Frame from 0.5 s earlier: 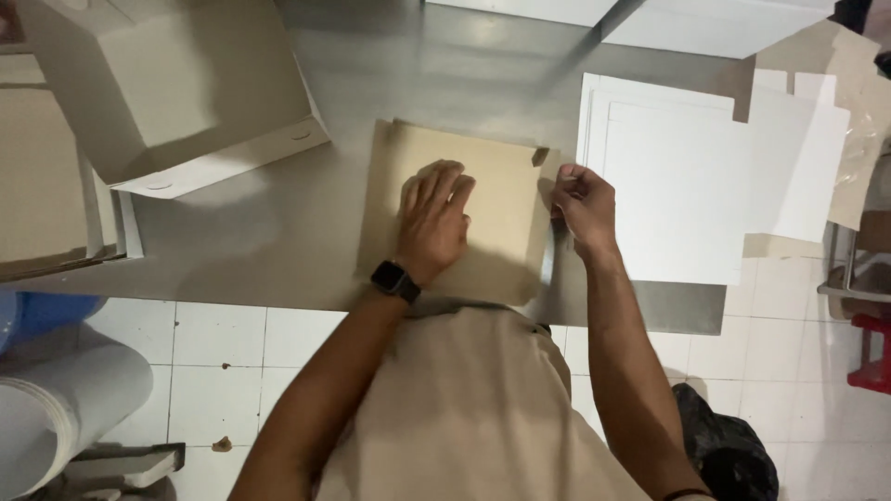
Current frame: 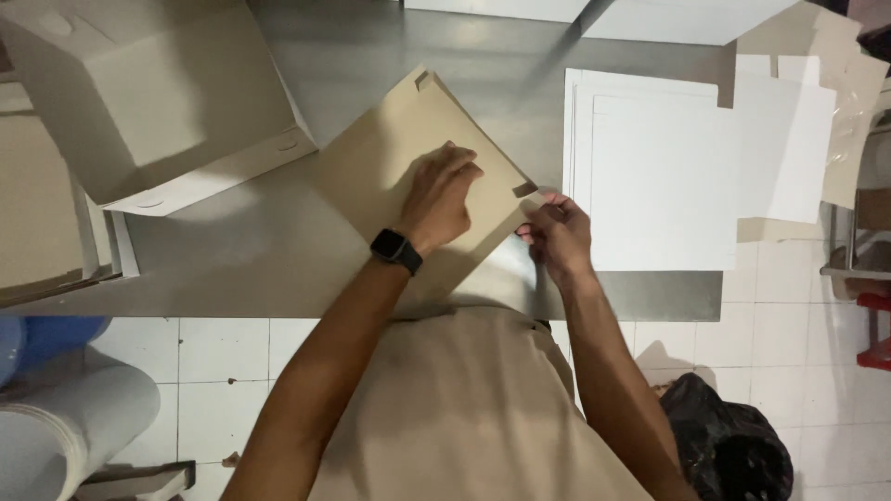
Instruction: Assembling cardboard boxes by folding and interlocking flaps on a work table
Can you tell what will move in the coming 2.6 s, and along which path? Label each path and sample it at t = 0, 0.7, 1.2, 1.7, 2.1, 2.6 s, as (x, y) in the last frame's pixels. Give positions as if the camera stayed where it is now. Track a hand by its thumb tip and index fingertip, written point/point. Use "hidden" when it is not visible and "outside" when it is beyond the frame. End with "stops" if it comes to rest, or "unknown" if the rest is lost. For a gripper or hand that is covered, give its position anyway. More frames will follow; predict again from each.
flat brown cardboard box blank: (425, 188) (407, 199) stops
left hand: (460, 202)/(480, 177) (506, 215)/(508, 212) (508, 222)/(511, 220) (512, 222)/(510, 224) (514, 225)/(514, 225) (511, 225)/(510, 232)

